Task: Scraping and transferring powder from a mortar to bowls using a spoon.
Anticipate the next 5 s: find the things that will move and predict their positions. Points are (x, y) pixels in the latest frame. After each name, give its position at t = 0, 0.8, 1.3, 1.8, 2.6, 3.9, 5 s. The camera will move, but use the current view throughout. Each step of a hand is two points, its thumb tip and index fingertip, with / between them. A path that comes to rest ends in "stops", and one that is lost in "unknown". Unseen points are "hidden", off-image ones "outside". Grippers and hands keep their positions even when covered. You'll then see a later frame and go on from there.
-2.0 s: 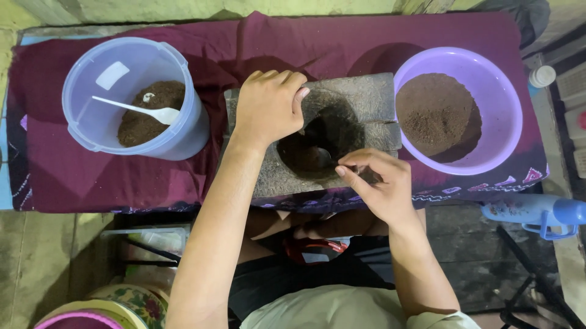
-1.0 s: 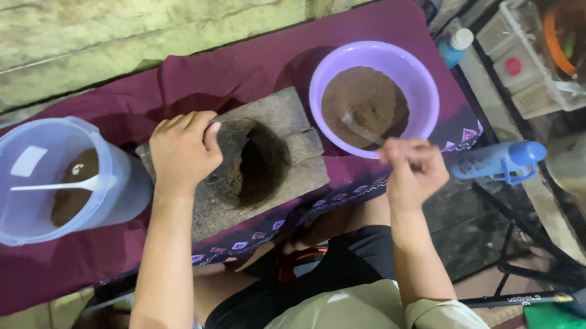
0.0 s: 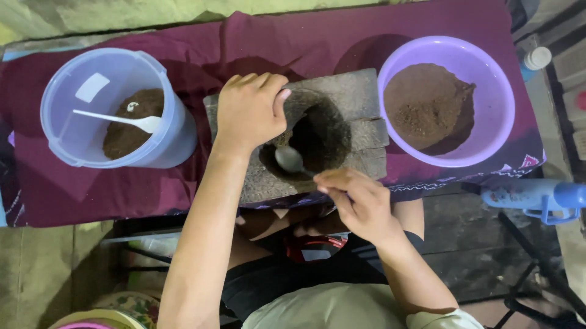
metal spoon: (307, 172) (324, 121) (318, 135) (332, 128) (326, 153) (306, 159) (328, 175)
right hand: (322, 182)/(318, 183) (341, 150)/(321, 150) (336, 150)/(325, 154) (346, 152)/(331, 155) (352, 159)/(335, 154) (299, 179)/(296, 175) (346, 201)/(351, 199)

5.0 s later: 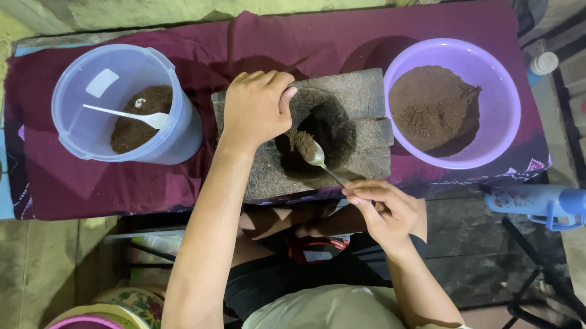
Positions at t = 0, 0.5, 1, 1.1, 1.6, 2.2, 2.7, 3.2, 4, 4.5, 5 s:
metal spoon: (330, 172) (331, 168) (333, 166) (331, 167) (374, 161) (459, 138) (311, 170) (312, 148) (314, 162) (346, 161) (361, 163)
right hand: (348, 197)/(353, 195) (354, 194)/(358, 195) (353, 195)/(358, 196) (350, 194)/(356, 194) (406, 197)/(408, 197) (508, 177)/(503, 187) (333, 188)/(328, 189) (337, 159)/(323, 160) (333, 166)/(330, 159) (382, 183)/(386, 185) (404, 192)/(408, 192)

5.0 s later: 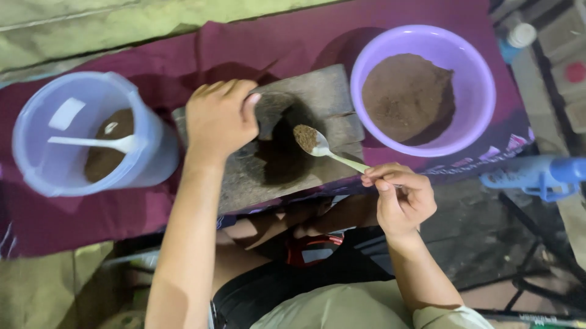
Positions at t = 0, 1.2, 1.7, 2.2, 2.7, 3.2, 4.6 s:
metal spoon: (335, 156) (294, 163) (272, 161) (293, 124) (289, 136) (292, 160) (422, 127)
right hand: (380, 181)/(385, 180) (320, 172)/(321, 174) (298, 175)/(298, 170) (317, 140)/(311, 134) (316, 160)/(299, 148) (303, 175)/(308, 167) (459, 141)/(466, 155)

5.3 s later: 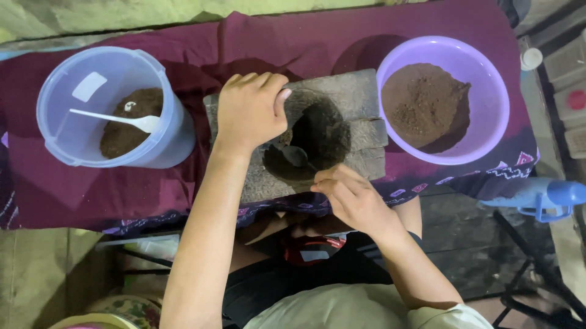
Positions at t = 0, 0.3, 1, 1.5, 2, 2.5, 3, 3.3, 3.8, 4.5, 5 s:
metal spoon: (308, 164) (297, 152) (327, 134) (311, 156) (331, 158) (445, 133) (374, 153) (308, 163) (306, 159) (304, 147) (308, 142)
left hand: (285, 88)/(285, 85) (285, 87)/(286, 84) (288, 86)/(285, 84) (287, 86)/(285, 85) (286, 88)/(285, 83) (298, 90)/(293, 87) (294, 90)/(289, 88) (287, 92)/(285, 88) (283, 92)/(281, 88) (282, 94)/(278, 90) (303, 88)/(272, 93)
right hand: (321, 177)/(314, 187) (312, 167)/(307, 174) (346, 150)/(335, 155) (323, 168)/(316, 168) (367, 173)/(376, 174) (487, 146)/(490, 159) (409, 175)/(415, 189) (327, 179)/(324, 185) (323, 166)/(319, 173) (330, 147)/(311, 151) (341, 167)/(319, 150)

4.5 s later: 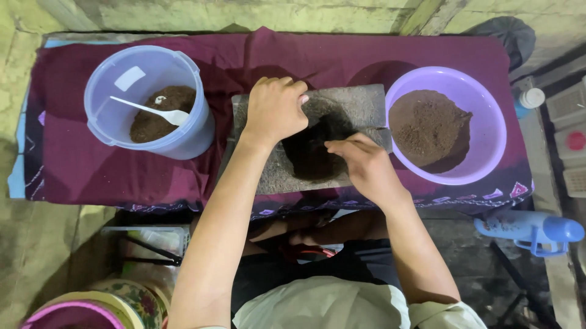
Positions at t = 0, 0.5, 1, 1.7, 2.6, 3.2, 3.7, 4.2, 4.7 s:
metal spoon: (321, 144) (325, 142) (332, 169) (327, 147) (316, 169) (333, 158) (442, 150) (411, 157) (319, 165)
square stone mortar: (311, 139) (309, 140) (316, 146) (312, 147) stops
left hand: (303, 101)/(300, 98) (323, 97)/(294, 99) (313, 102)/(299, 109) (305, 103)/(294, 104) (306, 105)/(293, 106) (304, 108)/(293, 108) (317, 110)/(296, 113) (309, 106)/(296, 110) (305, 105)/(293, 106)
right hand: (344, 147)/(327, 149) (351, 167)/(334, 149) (346, 180)/(350, 170) (353, 160)/(348, 149) (332, 173)/(328, 162) (354, 186)/(349, 175) (473, 172)/(479, 170) (450, 185)/(459, 180) (333, 195)/(319, 181)

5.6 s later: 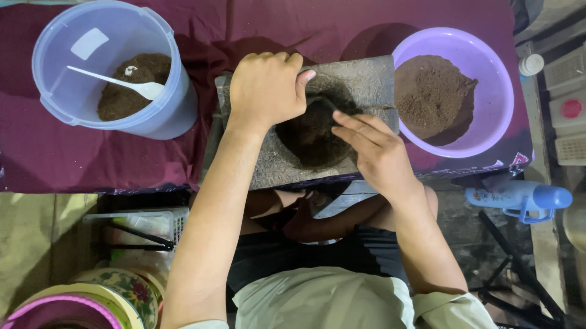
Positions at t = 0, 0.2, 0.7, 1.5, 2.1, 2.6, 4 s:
metal spoon: (328, 111) (323, 129) (319, 139) (343, 158) (463, 135) (324, 156) (342, 120)
left hand: (303, 69)/(288, 69) (303, 68)/(288, 70) (304, 67)/(288, 69) (308, 74)/(286, 74) (320, 78)/(293, 79) (311, 73)/(288, 76) (311, 73)/(292, 71)
right hand: (354, 146)/(336, 128) (356, 158)/(333, 143) (327, 168)/(326, 155) (364, 188)/(372, 184) (500, 163)/(497, 177) (328, 180)/(329, 179) (365, 129)/(352, 123)

